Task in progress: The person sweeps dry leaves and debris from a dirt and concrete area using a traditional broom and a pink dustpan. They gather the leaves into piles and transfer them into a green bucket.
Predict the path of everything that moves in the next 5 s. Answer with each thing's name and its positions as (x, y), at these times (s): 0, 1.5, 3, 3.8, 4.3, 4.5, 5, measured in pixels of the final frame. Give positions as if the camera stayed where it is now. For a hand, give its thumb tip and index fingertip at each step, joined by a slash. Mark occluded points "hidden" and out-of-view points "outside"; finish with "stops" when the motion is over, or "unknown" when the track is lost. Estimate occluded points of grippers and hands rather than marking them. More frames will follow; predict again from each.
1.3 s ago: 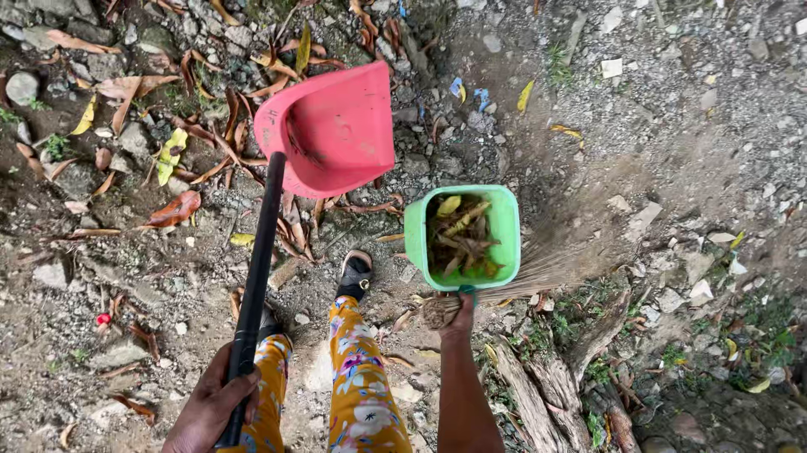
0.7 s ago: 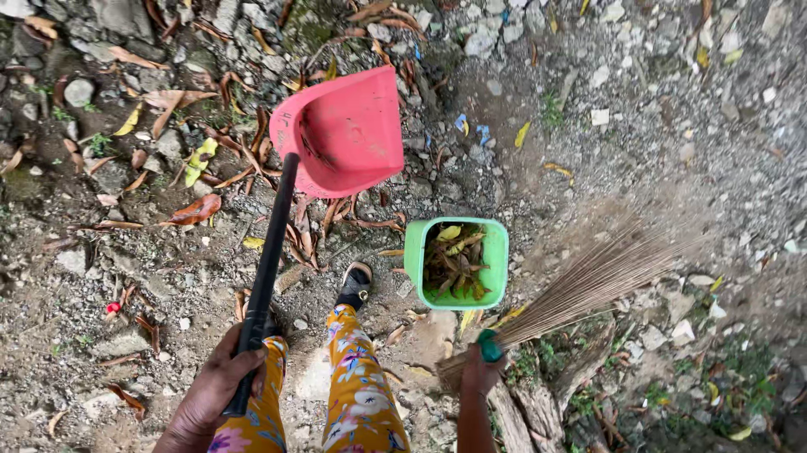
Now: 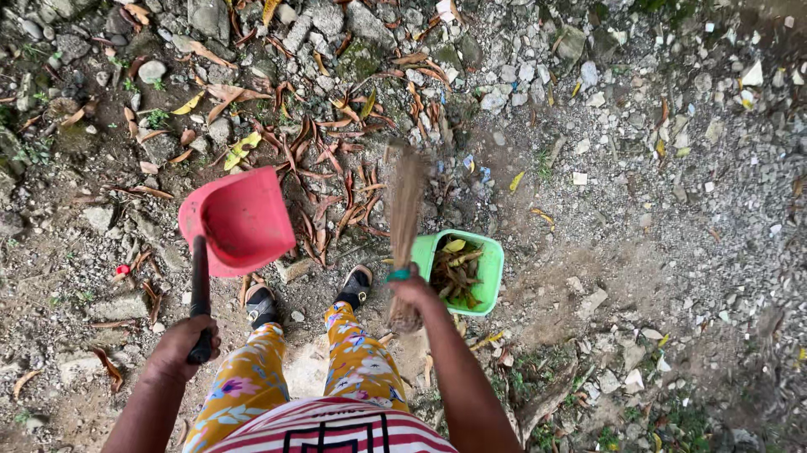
pink dustpan with long black handle: (237, 224) (192, 257) (201, 249) (147, 281) (137, 278) (137, 278) (131, 288)
stick broom with teal band: (403, 239) (383, 241) (364, 123) (344, 156) (326, 239) (315, 273) (293, 208)
left hand: (211, 320)/(213, 325) (157, 296)/(171, 285) (184, 299)/(192, 300) (140, 313)/(139, 312) (153, 289)/(145, 294) (154, 284)/(149, 289) (112, 321)/(118, 321)
right hand: (389, 283)/(411, 267) (406, 313)/(430, 277) (415, 172)/(413, 134) (367, 209)/(376, 180) (369, 307)/(389, 264) (319, 328)/(343, 301) (318, 264)/(343, 217)

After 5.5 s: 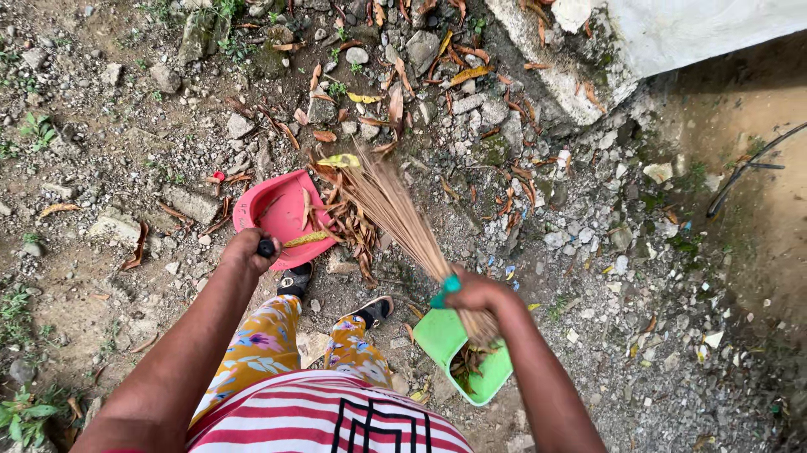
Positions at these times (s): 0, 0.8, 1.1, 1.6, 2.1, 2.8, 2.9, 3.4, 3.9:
pink dustpan with long black handle: (284, 221) (278, 216) (267, 219) (269, 227) (255, 255) (211, 279) (211, 271) (203, 265) (206, 273)
stick broom with teal band: (416, 242) (423, 285) (406, 315) (413, 314) (308, 360) (347, 291) (339, 272) (301, 343) (260, 393)
pile of dry leaves: (345, 211) (343, 217) (343, 217) (343, 217) (302, 237) (249, 258) (247, 256) (237, 255) (235, 263)
left hand: (266, 231)/(267, 231) (255, 238)/(254, 236) (256, 250)/(251, 241) (276, 245)/(250, 239) (255, 280)/(253, 277) (207, 299)/(211, 297) (208, 297)/(206, 294) (201, 304)/(200, 303) (184, 307)/(184, 309)
right hand: (438, 307)/(455, 262) (432, 366)/(455, 328) (391, 370)/(403, 354) (384, 372)/(420, 350) (289, 442)/(334, 394) (336, 355)/(367, 320) (325, 327)/(350, 300) (301, 441)/(349, 377) outside/(291, 433)

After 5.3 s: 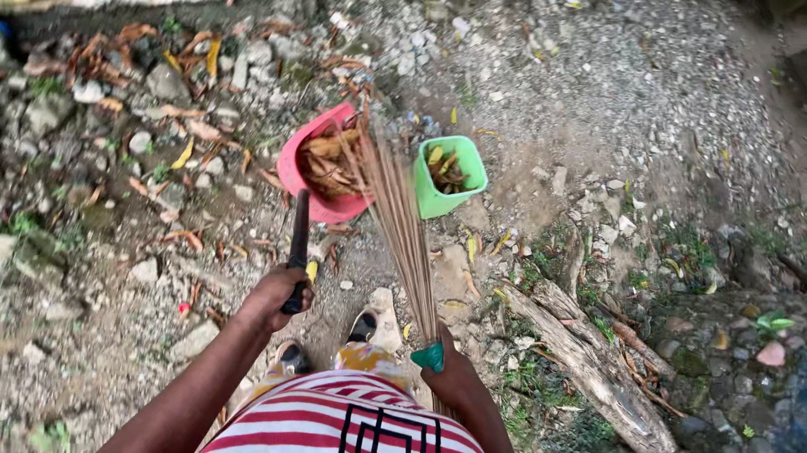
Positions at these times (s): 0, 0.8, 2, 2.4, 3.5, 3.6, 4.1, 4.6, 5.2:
pink dustpan with long black handle: (325, 166) (502, 110) (393, 112) (274, 216) (250, 397) (251, 404) (250, 447) outside outside
stick broom with teal band: (407, 252) (519, 252) (506, 200) (389, 249) (367, 289) (340, 317) (295, 349) (289, 378) (280, 442)
pile of dry leaves: (330, 161) (462, 155) (451, 171) stops
left hand: (303, 275)/(302, 274) (452, 210)/(434, 178) (381, 220)/(373, 213) (309, 289)/(304, 292) (269, 429)/(261, 428) (269, 431)/(267, 434) outside outside outside
right hand: (424, 371)/(445, 320) (497, 328)/(525, 305) (500, 277)/(520, 254) (423, 277)/(415, 280) (402, 314)/(396, 316) (382, 323)/(380, 331) (332, 367)/(340, 376) (303, 385)/(312, 399) (295, 441)/(304, 445)

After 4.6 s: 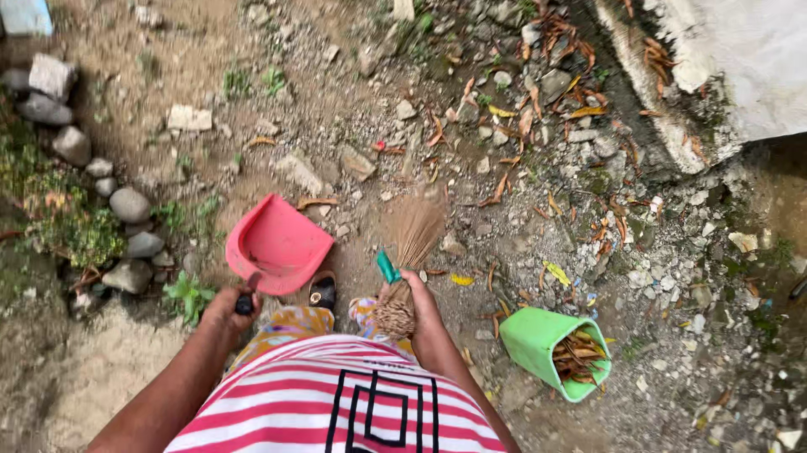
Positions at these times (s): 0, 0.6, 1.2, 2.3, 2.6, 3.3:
pink dustpan with long black handle: (277, 247) (260, 261) (249, 265) (308, 211) (319, 213) (280, 212)
stick broom with teal band: (409, 258) (360, 266) (287, 193) (419, 234) (448, 238) (417, 188)
left hand: (251, 287)/(258, 278) (241, 298)/(244, 293) (233, 314)/(236, 317) (282, 248)/(286, 246) (280, 251)/(281, 256) (258, 256)/(260, 257)
right hand: (406, 272)/(391, 283) (366, 280)/(357, 288) (290, 207)/(286, 217) (429, 255)/(417, 257) (418, 257)/(421, 254) (396, 212)/(395, 211)

